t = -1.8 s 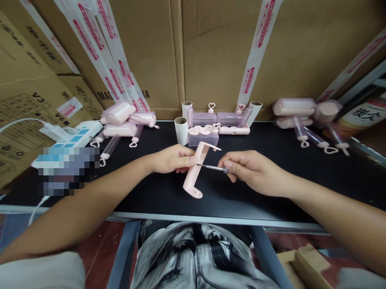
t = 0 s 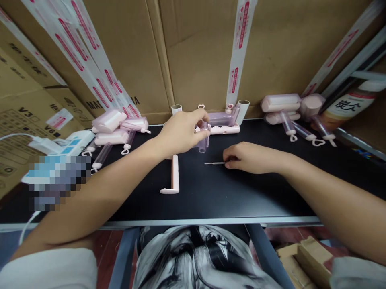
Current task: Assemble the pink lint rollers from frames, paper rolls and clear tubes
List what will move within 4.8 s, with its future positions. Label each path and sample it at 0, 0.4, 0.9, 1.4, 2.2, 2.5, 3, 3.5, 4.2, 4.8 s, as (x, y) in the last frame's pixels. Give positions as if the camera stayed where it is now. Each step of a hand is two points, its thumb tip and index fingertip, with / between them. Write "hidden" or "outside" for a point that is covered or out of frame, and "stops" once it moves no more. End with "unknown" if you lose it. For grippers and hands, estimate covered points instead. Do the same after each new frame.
pink roller frame: (175, 174) (175, 174) (171, 181) (165, 186) (164, 184) (164, 184) (164, 184) (164, 184) (162, 183) (187, 165)
small clear-handled screwdriver: (222, 163) (225, 166) (225, 166) (225, 166) (225, 166) (225, 166) (225, 166) (225, 166) (225, 166) (206, 163)
clear purple tube: (204, 140) (204, 146) (180, 144) (175, 146) (187, 150) (177, 148) (172, 142) (174, 136) stops
left hand: (206, 133)/(206, 125) (206, 135)/(207, 127) (164, 170)/(172, 168) (160, 168)/(168, 169) (167, 129)/(166, 125) (168, 129)/(170, 120) (174, 137)/(173, 131) (174, 132)/(176, 122) (161, 138)/(162, 138) (172, 172)/(176, 172)
right hand: (226, 165)/(228, 167) (202, 148)/(212, 148) (180, 146)/(183, 143) (169, 147)/(177, 146) (187, 151)/(194, 153) (176, 150)/(181, 151) (183, 153)/(184, 151) (202, 169)/(200, 167) (170, 185)/(168, 186) (207, 169)/(209, 171)

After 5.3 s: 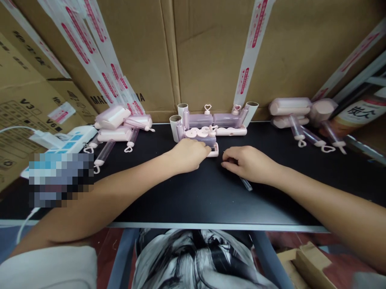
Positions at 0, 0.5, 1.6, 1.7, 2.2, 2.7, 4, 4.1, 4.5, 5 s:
pink roller frame: (212, 153) (211, 150) (201, 151) stops
small clear-handled screwdriver: (244, 181) (233, 175) (278, 151) (280, 151) (280, 151) (271, 151) stops
pink roller frame with tube handle: (115, 120) (115, 120) (116, 121) (118, 121) (111, 109) (197, 146) (198, 202) (197, 203) (199, 185) (201, 185)
clear purple roller cover: (110, 114) (110, 114) (114, 113) (116, 113) (109, 102) (190, 132) (207, 180) (211, 176) (255, 141) (236, 138)
white paper roll: hidden hidden hidden hidden hidden (194, 137) hidden hidden (190, 180) (191, 180)
pink heart-loop handle cap: hidden hidden hidden hidden hidden (239, 205) (250, 201) stops
left hand: (200, 156)/(203, 155) (204, 152)/(201, 151) (125, 113)/(109, 111) (128, 117)/(109, 114) (121, 112)/(101, 103) (192, 155)/(178, 124) (201, 194)/(209, 169) (210, 191)/(211, 163) (192, 163)/(188, 164) (193, 166)/(188, 171)
right hand: (224, 164)/(226, 165) (228, 162)/(232, 163) (271, 142)/(266, 144) (271, 140)/(268, 143) (263, 138)/(262, 139) (224, 159)/(212, 143) (220, 204)/(201, 157) (226, 195)/(208, 158) (266, 145)/(260, 133) (242, 144)/(239, 131)

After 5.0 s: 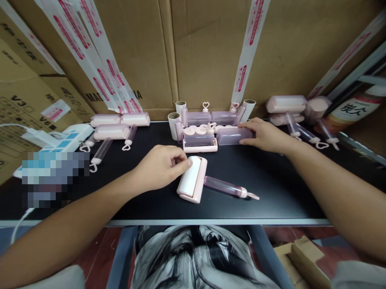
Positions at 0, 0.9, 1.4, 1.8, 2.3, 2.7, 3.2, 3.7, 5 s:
pink roller frame with tube handle: (200, 181) (202, 181) (201, 172) (207, 178) (202, 173) (203, 184) stops
white paper roll: (190, 177) (196, 168) (200, 158) (203, 164) (196, 154) (189, 148) (197, 154) (197, 149) (193, 146)
round pink end cap: hidden hidden hidden hidden hidden hidden (220, 153) (221, 147) (243, 126)
round pink end cap: hidden hidden hidden hidden hidden hidden (175, 152) (172, 145) hidden
pink heart-loop handle cap: (249, 194) (249, 218) (235, 223) (230, 240) (229, 226) (253, 213) (251, 211) stops
left hand: (192, 163)/(187, 168) (201, 183)/(197, 154) (199, 166)/(203, 149) (207, 172)/(207, 162) (199, 158)/(201, 150) (191, 148)/(191, 146) (195, 160)/(181, 145) (191, 145)/(173, 140) (181, 133)/(173, 140)
right hand: (240, 141)/(237, 128) (214, 163)/(211, 152) (210, 163)/(212, 148) (216, 172)/(217, 156) (210, 163)/(210, 152) (203, 162)/(204, 162) (212, 161)/(217, 149) (215, 156)/(221, 144) (237, 133)/(242, 120)

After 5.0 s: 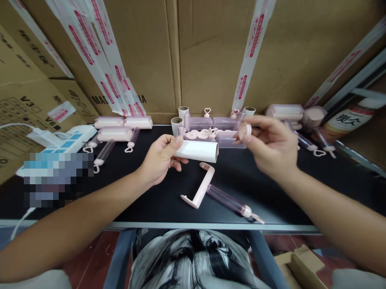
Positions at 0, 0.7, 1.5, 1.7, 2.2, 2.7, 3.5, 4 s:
white paper roll: (196, 150) (186, 149) (165, 191) (164, 192) (168, 185) (175, 178) (271, 127) (258, 132)
round pink end cap: (244, 132) (224, 134) stops
round pink end cap: hidden hidden (175, 162) (175, 158) (238, 131) (235, 134) stops
left hand: (185, 137)/(176, 143) (176, 130)/(171, 135) (186, 182)/(193, 149) (185, 182)/(194, 150) (185, 166)/(187, 138) (186, 154)/(183, 139) (186, 141)/(182, 139) (192, 150)/(185, 151)
right hand: (238, 139)/(244, 126) (223, 138)/(225, 135) (177, 164)/(174, 173) (179, 159)/(174, 165) (241, 131)/(237, 132) (238, 137)/(232, 135) (266, 129)/(280, 110) (253, 132)/(258, 117)

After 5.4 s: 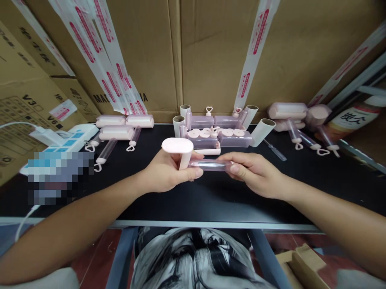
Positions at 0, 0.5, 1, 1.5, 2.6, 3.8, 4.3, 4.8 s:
small clear-handled screwdriver: (274, 150) (274, 150) (274, 150) (274, 150) (261, 168) (206, 165) (203, 168) (210, 160)
pink roller frame with tube handle: (186, 159) (166, 143) (166, 143) (169, 143) (186, 171) (180, 165) (179, 166) (186, 159)
pink heart-loop handle cap: hidden (265, 115) (256, 122) (248, 129) stops
left hand: (203, 171)/(199, 159) (191, 146)/(184, 137) (190, 146)/(184, 137) (184, 141)/(186, 131) (191, 160)/(187, 172) (184, 140)/(191, 150) (185, 140)/(172, 163) (188, 157)/(185, 163)
right hand: (227, 167)/(217, 167) (257, 120)/(264, 116) unknown

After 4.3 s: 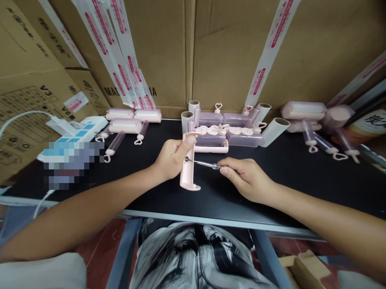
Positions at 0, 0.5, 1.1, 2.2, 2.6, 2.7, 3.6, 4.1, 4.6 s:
small clear-handled screwdriver: (210, 165) (217, 158) (210, 166) (209, 167) (208, 167) (208, 166) (208, 168) (213, 160) hidden
pink roller frame with tube handle: (188, 161) (194, 155) (189, 160) (186, 161) (187, 159) (187, 159) (188, 163) (187, 156) (216, 161)
left hand: (195, 135)/(180, 158) (197, 153)/(192, 158) (197, 144)/(184, 164) (194, 142)/(200, 140) (193, 141)/(196, 137) (193, 141)/(196, 136) (195, 142)/(198, 142) (193, 134)/(196, 134) (213, 166)/(209, 141)
right hand: (221, 168)/(219, 173) (230, 162)/(223, 163) (219, 169)/(211, 169) (219, 170)/(211, 170) (217, 170)/(208, 169) (217, 170)/(208, 170) (217, 173)/(208, 173) (221, 167)/(220, 172) (218, 166)/(214, 169)

